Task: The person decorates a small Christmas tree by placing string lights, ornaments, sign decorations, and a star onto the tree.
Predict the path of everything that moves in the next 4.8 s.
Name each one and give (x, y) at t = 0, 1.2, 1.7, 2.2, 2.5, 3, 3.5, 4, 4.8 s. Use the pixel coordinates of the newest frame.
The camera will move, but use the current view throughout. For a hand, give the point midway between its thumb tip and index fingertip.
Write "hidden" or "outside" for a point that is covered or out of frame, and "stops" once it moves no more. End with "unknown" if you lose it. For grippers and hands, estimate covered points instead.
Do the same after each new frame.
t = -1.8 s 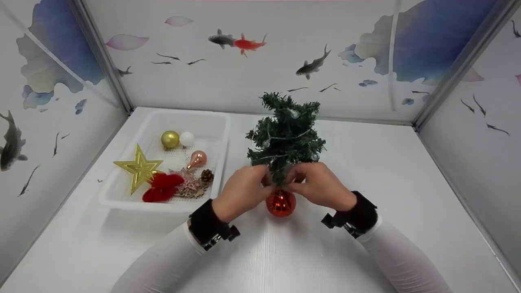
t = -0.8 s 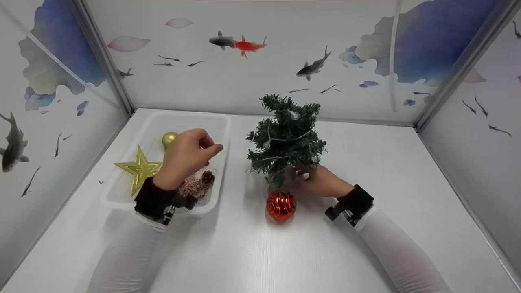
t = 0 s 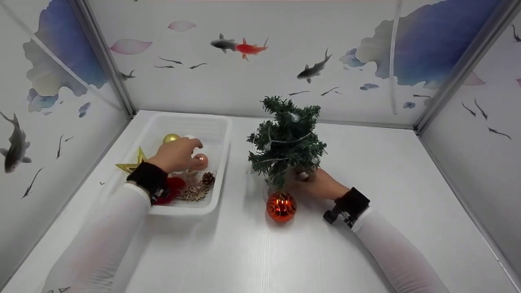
rose-gold teardrop ornament: (199, 161) (210, 152) (237, 148) (252, 160) (257, 160) (264, 163) (268, 167) (276, 178) (288, 192)
left hand: (205, 155) (223, 153) (242, 150) (257, 162) (265, 156) (271, 168) (274, 172) (284, 181) (289, 186)
right hand: (292, 179) (294, 177) (295, 176) (320, 164) (335, 141) (323, 153) (303, 173) (306, 167) (301, 172)

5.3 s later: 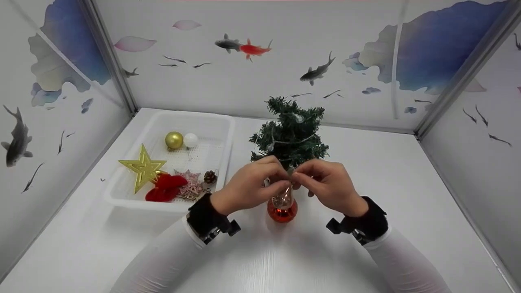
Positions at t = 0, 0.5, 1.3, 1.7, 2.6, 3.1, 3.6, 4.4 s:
rose-gold teardrop ornament: (282, 195) (282, 195) (289, 189) (290, 182) (296, 183) stops
left hand: (292, 183) (289, 183) (293, 173) (293, 165) (292, 169) (289, 168) (266, 149) (211, 142)
right hand: (298, 178) (298, 178) (304, 164) (305, 159) (302, 160) (308, 157) (337, 138) (315, 169)

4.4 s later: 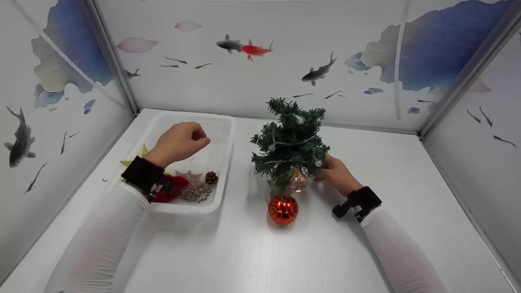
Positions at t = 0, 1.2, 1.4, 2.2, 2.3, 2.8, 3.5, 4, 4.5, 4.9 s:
white ball ornament: hidden hidden (195, 149) (218, 131) (225, 133) (252, 145) (269, 155) (278, 162) (278, 167) (278, 181)
left hand: (212, 143) (199, 145) (201, 152) (232, 135) (240, 136) (266, 146) (279, 156) (289, 164) (289, 169) (289, 181)
right hand: (316, 170) (306, 179) (306, 179) (305, 178) (305, 177) (327, 160) (326, 151) (306, 168) (309, 172) (316, 168)

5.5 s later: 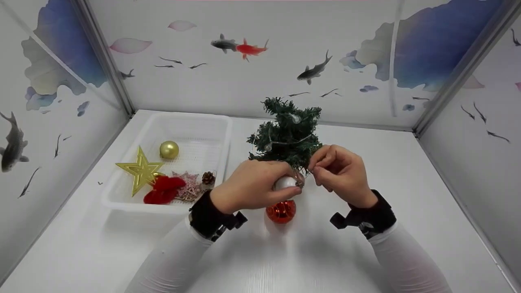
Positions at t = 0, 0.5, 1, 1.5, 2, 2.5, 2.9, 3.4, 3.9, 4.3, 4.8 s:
white ball ornament: (286, 186) (298, 184) (299, 190) (298, 193) (310, 188) (322, 170) (323, 169) (317, 172) (321, 174) (314, 177) (314, 177)
left hand: (301, 187) (307, 184) (308, 180) (308, 179) (310, 175) (313, 157) (309, 151) (302, 156) (302, 157) (289, 171) (267, 195)
right hand: (322, 171) (321, 169) (319, 172) (315, 175) (323, 168) (327, 153) (322, 144) (316, 149) (317, 153) (332, 142) (326, 168)

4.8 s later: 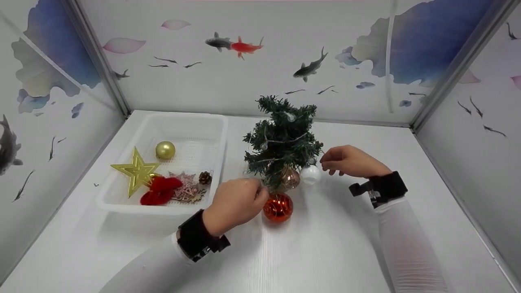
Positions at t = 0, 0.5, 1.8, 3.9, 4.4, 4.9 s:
left hand: (264, 194) (270, 190) (261, 162) (294, 201) (289, 202) (283, 195)
right hand: (323, 166) (312, 174) (298, 170) unknown

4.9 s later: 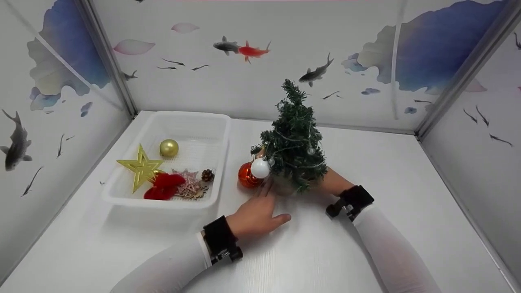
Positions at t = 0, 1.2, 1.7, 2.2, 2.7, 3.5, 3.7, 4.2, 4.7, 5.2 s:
gold ball ornament: (168, 148) (168, 148) (168, 148) (168, 148) (168, 148) (189, 141) (194, 140) (223, 130) (234, 139) (252, 147)
left hand: (286, 198) (282, 189) (283, 210) (239, 155) (192, 131) (190, 146) (202, 138) (233, 130) (243, 139) (259, 147)

